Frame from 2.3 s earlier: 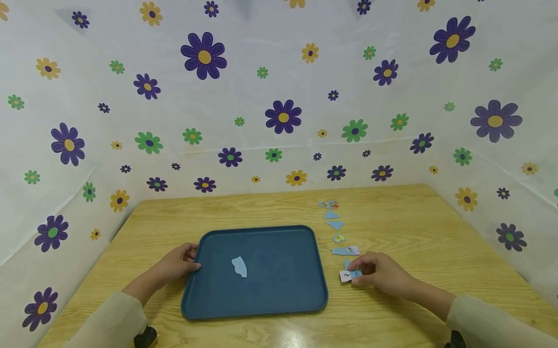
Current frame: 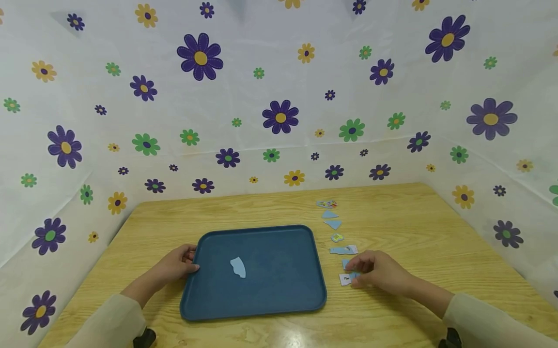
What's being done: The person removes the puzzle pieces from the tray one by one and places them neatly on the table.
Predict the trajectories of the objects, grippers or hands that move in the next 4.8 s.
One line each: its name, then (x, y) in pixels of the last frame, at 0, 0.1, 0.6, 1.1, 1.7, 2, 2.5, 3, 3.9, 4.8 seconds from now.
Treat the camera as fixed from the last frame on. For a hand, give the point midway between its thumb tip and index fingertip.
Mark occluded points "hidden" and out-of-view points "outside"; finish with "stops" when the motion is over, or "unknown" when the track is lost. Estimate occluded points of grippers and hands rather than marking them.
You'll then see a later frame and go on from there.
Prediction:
right hand: (348, 272) (347, 271) (334, 259) (303, 253) (268, 255) (254, 257) (239, 262) (238, 264) (237, 270) (241, 270)

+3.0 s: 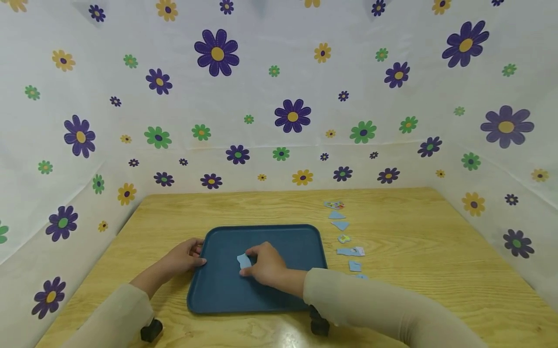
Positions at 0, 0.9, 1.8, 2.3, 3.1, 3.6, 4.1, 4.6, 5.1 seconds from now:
plain light blue wavy-edged puzzle piece: (245, 263) (244, 267) (247, 270) (263, 265) (306, 262) (330, 270) (352, 281) (361, 292) (363, 297)
right hand: (245, 260) (244, 266) (249, 267) (264, 262) (306, 258) (330, 267) (349, 275) (358, 287) (360, 291)

